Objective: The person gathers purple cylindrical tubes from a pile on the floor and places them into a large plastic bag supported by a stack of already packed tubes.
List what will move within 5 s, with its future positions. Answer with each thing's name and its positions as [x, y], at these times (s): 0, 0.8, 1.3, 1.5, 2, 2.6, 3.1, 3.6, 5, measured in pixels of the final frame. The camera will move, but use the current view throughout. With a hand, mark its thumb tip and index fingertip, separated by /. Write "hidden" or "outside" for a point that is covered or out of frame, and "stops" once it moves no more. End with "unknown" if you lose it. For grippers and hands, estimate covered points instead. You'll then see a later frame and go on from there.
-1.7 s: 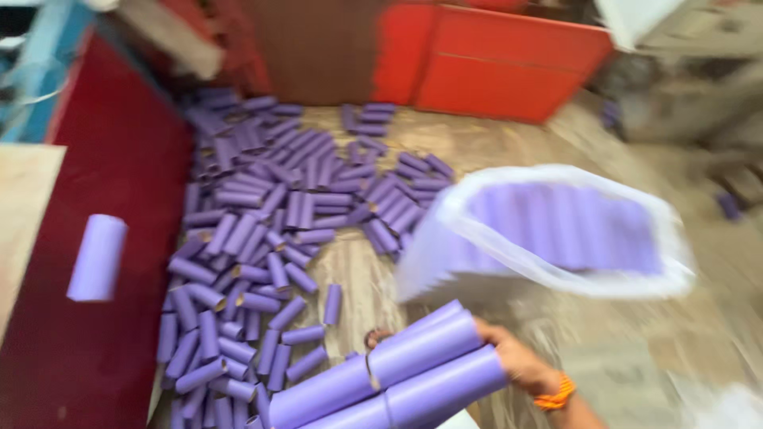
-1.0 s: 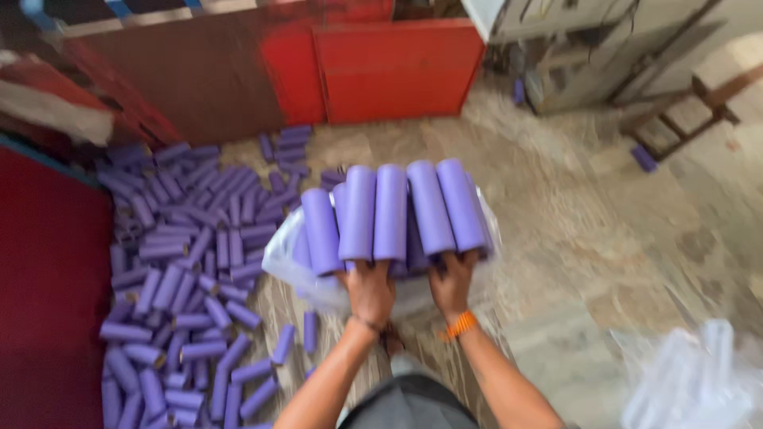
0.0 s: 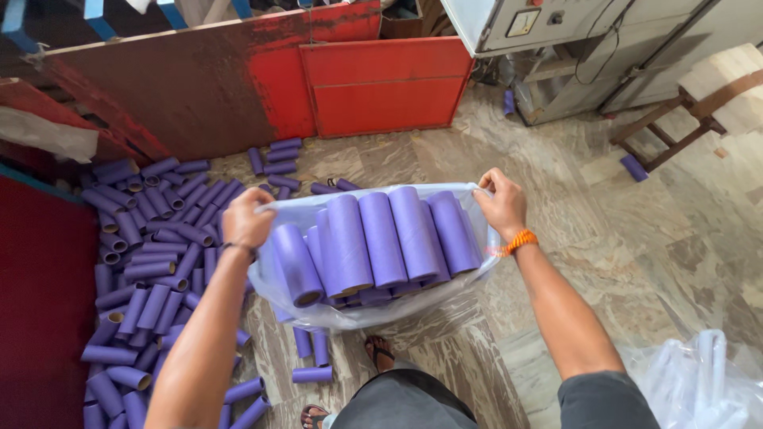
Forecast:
large clear plastic bag: [376, 256] [376, 251] [399, 241] [400, 242] [414, 239] [366, 258] [305, 331] stops
bunch of purple tubes: [336, 248] [336, 248] [336, 248] [336, 248] [353, 238] [282, 249] [306, 268] hidden hidden
bunch of purple tubes: [432, 235] [429, 229] [456, 226] [452, 227] [448, 231] [448, 231] [448, 231] hidden hidden
left hand: [276, 213]/[270, 205] [425, 273]/[431, 232] [505, 266]/[515, 249] [509, 253]/[518, 235] [372, 233]/[363, 207] [230, 237]/[239, 227] [156, 278]/[149, 262] outside outside
right hand: [471, 195]/[481, 192] [514, 215]/[517, 211] [545, 219]/[557, 203] [528, 228]/[524, 219] [420, 268]/[432, 226] [289, 287]/[267, 268] [313, 266]/[296, 256] [332, 404]/[325, 392] [270, 364]/[266, 358]

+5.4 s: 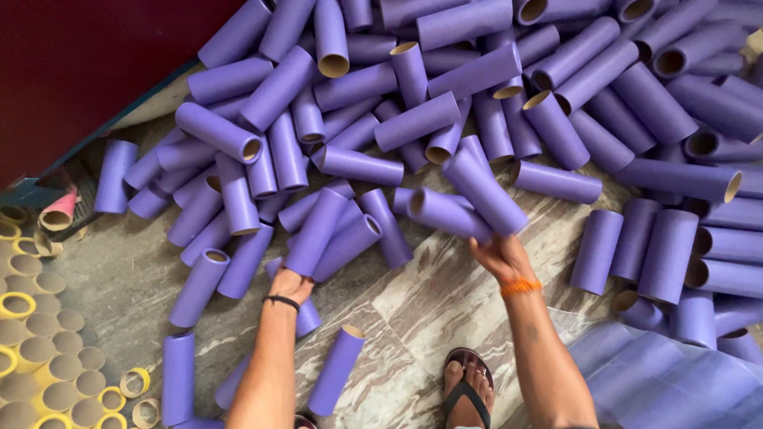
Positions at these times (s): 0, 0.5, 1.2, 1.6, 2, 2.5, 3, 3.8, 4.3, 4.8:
bunch of purple tubes: [328, 236] [337, 267] [292, 223] [318, 195] [353, 229] [354, 237] [361, 231] [252, 382] hidden hidden
bunch of purple tubes: [471, 200] [482, 181] [451, 172] [501, 83] [532, 133] [597, 151] [524, 223] outside hidden hidden
left hand: [302, 251]/[301, 245] [323, 291]/[327, 280] [249, 242]/[260, 231] [282, 212]/[288, 202] [320, 243]/[324, 227] [365, 248]/[379, 237] [379, 237]/[391, 232] [241, 377]/[277, 325] unknown
right hand: [497, 212]/[484, 207] [499, 193]/[484, 186] [476, 197]/[464, 185] [527, 115]/[513, 109] [568, 159]/[568, 145] [567, 192]/[587, 183] [526, 263]/[537, 246] outside unknown

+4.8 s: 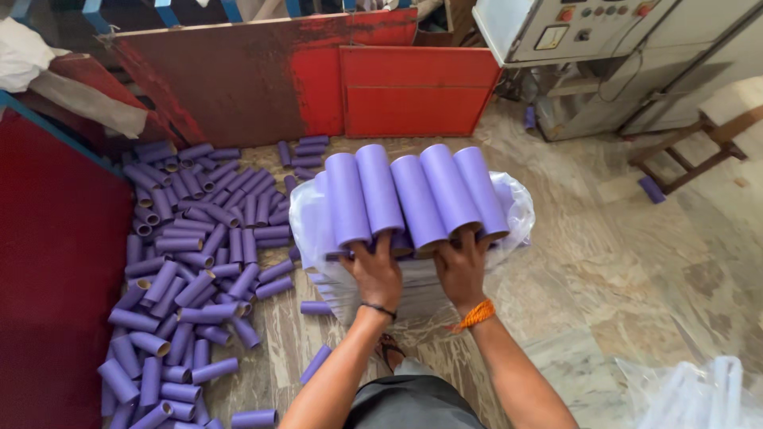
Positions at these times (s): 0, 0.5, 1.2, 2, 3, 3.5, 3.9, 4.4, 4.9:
large clear plastic bag: [405, 244] [397, 252] [410, 225] [420, 226] [417, 222] [352, 325] stops
bunch of purple tubes: [447, 199] [433, 210] [433, 210] [461, 203] [463, 208] hidden hidden hidden hidden
left hand: [390, 253]/[388, 225] [302, 216]/[293, 167] [289, 130]/[291, 131] [462, 216]/[470, 181] [536, 241]/[534, 234] outside outside outside [352, 417]/[340, 412]
right hand: [433, 252]/[435, 244] [504, 204]/[500, 178] [490, 161]/[491, 151] [548, 193]/[542, 179] [573, 192]/[564, 174] [470, 342]/[467, 338] [387, 399]/[386, 390] [316, 361]/[299, 358] [309, 366]/[298, 369]

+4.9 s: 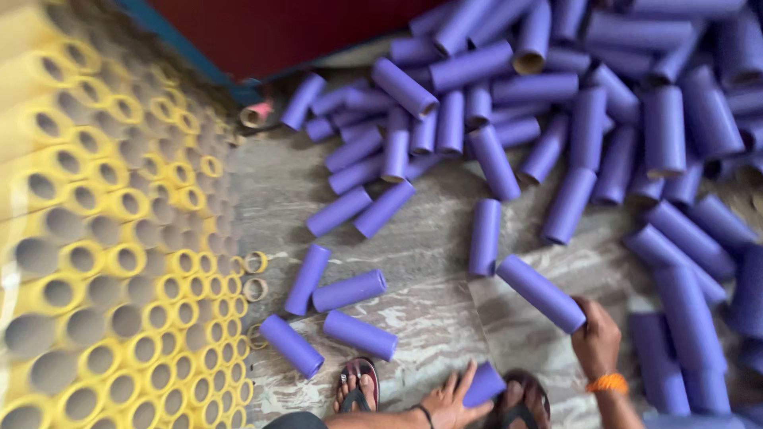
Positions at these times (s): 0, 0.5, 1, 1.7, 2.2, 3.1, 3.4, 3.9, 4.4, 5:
bunch of purple tubes: [483, 385] [460, 366] [371, 339] [331, 278] [389, 298] [410, 303] [393, 245] [399, 270] [473, 329] [456, 261]
bunch of purple tubes: [540, 294] [443, 246] [527, 268] [567, 230] [612, 157] [540, 228] [525, 250] [548, 287] [580, 283] [538, 226]
left hand: [480, 410]/[489, 384] [432, 385]/[452, 378] [343, 339]/[350, 330] [327, 279]/[296, 258] [387, 296]/[372, 267] [394, 299]/[394, 290] [386, 266]/[388, 261] [386, 287]/[388, 278] [448, 303]/[458, 299] [478, 269]/[483, 274]
right hand: [579, 323]/[573, 302] [469, 279]/[457, 266] [566, 300]/[566, 284] [596, 242]/[583, 231] [630, 181]/[635, 178] [552, 250]/[575, 236] [535, 271]/[553, 256] [565, 305]/[568, 289] [584, 306]/[601, 298] [533, 250]/[555, 245]

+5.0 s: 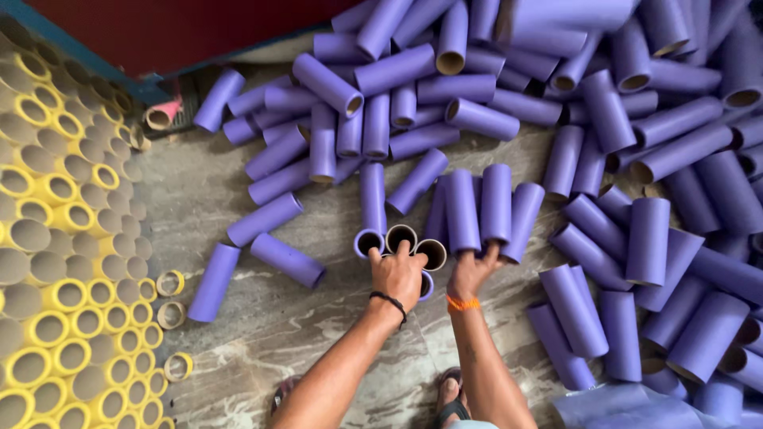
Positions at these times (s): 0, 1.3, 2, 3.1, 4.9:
bunch of purple tubes: [401, 254] [394, 252] [399, 256] [404, 255] outside
bunch of purple tubes: [483, 212] [521, 237] [490, 220] [551, 200] [522, 408]
left hand: [413, 265]/[419, 269] [409, 262]/[417, 264] [412, 264]/[422, 266] [414, 264]/[424, 265] outside
right hand: [471, 240]/[492, 233] [516, 271]/[518, 262] [486, 243]/[517, 237] [552, 224]/[553, 214] unknown

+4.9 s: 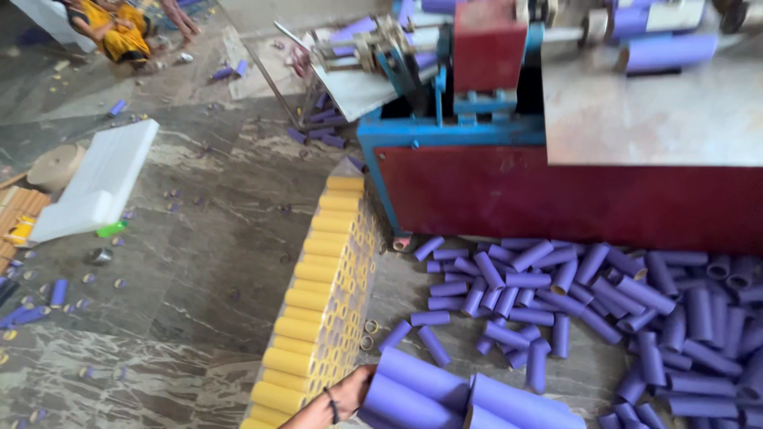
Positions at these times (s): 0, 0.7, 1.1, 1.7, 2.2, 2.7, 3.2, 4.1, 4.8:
bunch of purple tubes: [415, 393] outside hidden hidden hidden hidden hidden hidden hidden
bunch of purple tubes: [522, 408] outside hidden hidden hidden hidden hidden hidden hidden
left hand: [383, 370]/[401, 377] outside unknown
right hand: outside/[581, 408] outside unknown

